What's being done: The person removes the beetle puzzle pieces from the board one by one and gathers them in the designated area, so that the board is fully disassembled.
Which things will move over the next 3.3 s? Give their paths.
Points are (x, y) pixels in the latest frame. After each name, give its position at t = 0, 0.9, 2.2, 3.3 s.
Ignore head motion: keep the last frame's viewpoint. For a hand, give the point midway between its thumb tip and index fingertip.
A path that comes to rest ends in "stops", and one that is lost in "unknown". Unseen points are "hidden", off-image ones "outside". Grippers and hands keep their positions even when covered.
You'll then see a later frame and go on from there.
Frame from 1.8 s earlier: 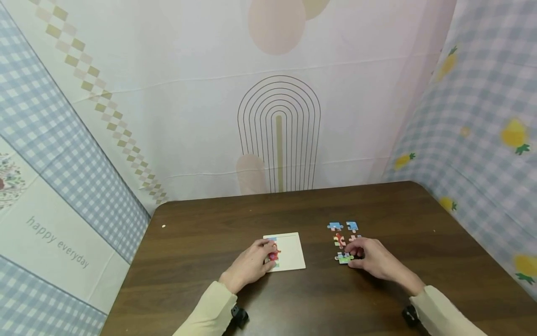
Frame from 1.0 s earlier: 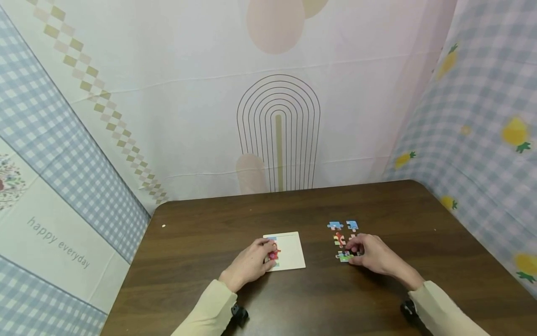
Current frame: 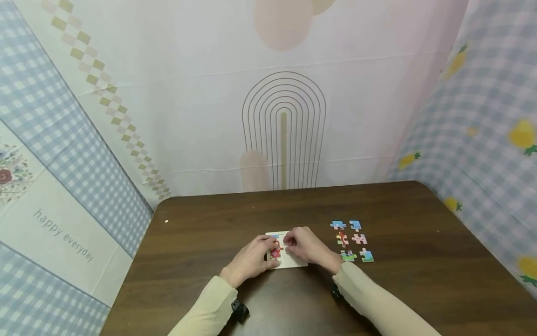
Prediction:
blue corner puzzle piece: (274, 237) (271, 239) (278, 237) (319, 226)
right hand: (288, 247) (279, 243) (283, 237) (322, 227)

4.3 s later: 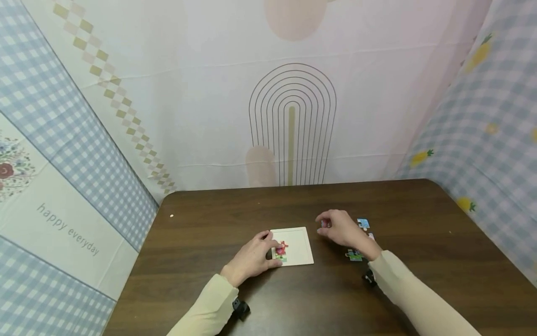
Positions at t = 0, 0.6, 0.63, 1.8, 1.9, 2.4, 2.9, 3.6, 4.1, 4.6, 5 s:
red and yellow puzzle piece: (281, 246) (281, 246) (281, 246) (281, 248) (281, 248) (281, 248) (281, 248) (296, 240) (327, 237) stops
right hand: (319, 226) (288, 247) (287, 247) (289, 245) (290, 245) (290, 246) (291, 247) (303, 239) (337, 239) (341, 239) (334, 240)

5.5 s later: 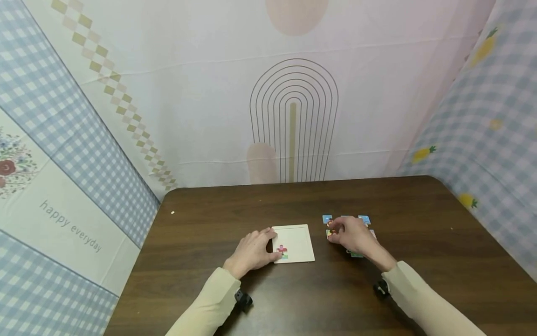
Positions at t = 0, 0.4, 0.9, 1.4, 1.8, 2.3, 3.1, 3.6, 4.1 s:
pink and green corner puzzle piece: (282, 252) (282, 252) (282, 252) (282, 251) (282, 251) (281, 250) (305, 251) (330, 253) (335, 252)
right hand: (330, 234) (304, 246) (289, 254) (288, 253) (289, 254) (286, 252) (309, 257) (334, 258) (339, 256)

